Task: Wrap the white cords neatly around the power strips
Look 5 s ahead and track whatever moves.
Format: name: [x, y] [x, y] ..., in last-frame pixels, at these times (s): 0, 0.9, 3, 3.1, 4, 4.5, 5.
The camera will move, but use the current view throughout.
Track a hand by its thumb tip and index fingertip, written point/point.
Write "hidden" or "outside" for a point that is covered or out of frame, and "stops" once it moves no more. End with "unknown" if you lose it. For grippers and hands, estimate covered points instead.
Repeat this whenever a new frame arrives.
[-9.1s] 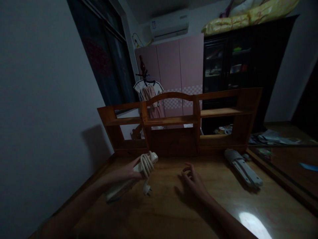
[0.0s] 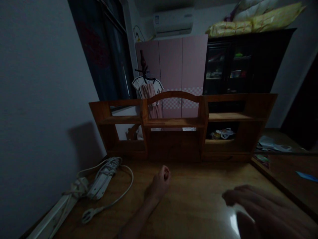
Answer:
white power strip with blue sockets and cord: [104, 178] [104, 178] [104, 178] [104, 178] [111, 165] [191, 182] [186, 182]

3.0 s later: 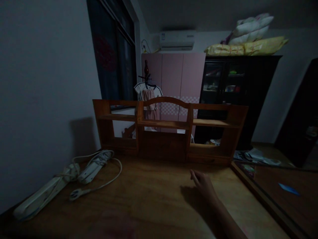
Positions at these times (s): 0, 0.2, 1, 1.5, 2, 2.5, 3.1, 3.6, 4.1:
white power strip with blue sockets and cord: [95, 167] [95, 167] [104, 153] [171, 173] [167, 174] [166, 177] [171, 181] [151, 166] [166, 179]
right hand: [193, 172]/[193, 180] [192, 174]/[192, 181] [190, 175]/[190, 182] [183, 172]/[182, 174] [175, 182]/[177, 165] [180, 174]/[178, 171] [196, 163]/[193, 164] [193, 164]/[193, 162] [180, 171]/[172, 178]

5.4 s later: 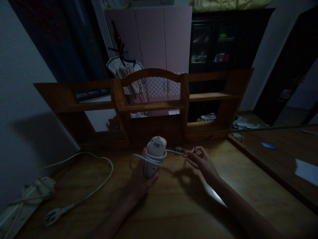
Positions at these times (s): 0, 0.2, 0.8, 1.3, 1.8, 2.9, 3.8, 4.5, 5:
white power strip with blue sockets and cord: [154, 157] [182, 190] [152, 158] [137, 156] [145, 164] [159, 191] [144, 159] [151, 163] [150, 163]
left hand: [157, 169]/[144, 151] [171, 205]/[181, 193] [151, 166]/[150, 150] [138, 155]/[143, 152] [140, 158]/[153, 165] [154, 189]/[168, 179] [146, 159]/[141, 148] [155, 163]/[147, 150] [155, 162]/[142, 149]
right hand: [192, 152]/[195, 152] [199, 148]/[201, 146] [215, 143]/[218, 144] [193, 155]/[189, 152] [196, 158]/[189, 155] [187, 157]/[182, 163] [190, 155]/[189, 161] stops

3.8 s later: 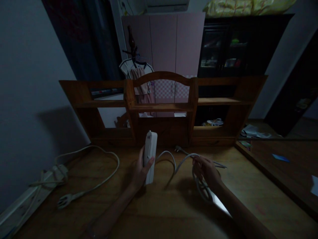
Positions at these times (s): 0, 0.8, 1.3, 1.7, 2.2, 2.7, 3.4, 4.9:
white power strip with blue sockets and cord: [150, 157] [156, 162] [156, 162] [154, 162] [144, 160] stops
left hand: [152, 157]/[147, 146] [160, 162]/[153, 149] [160, 162]/[148, 147] unknown

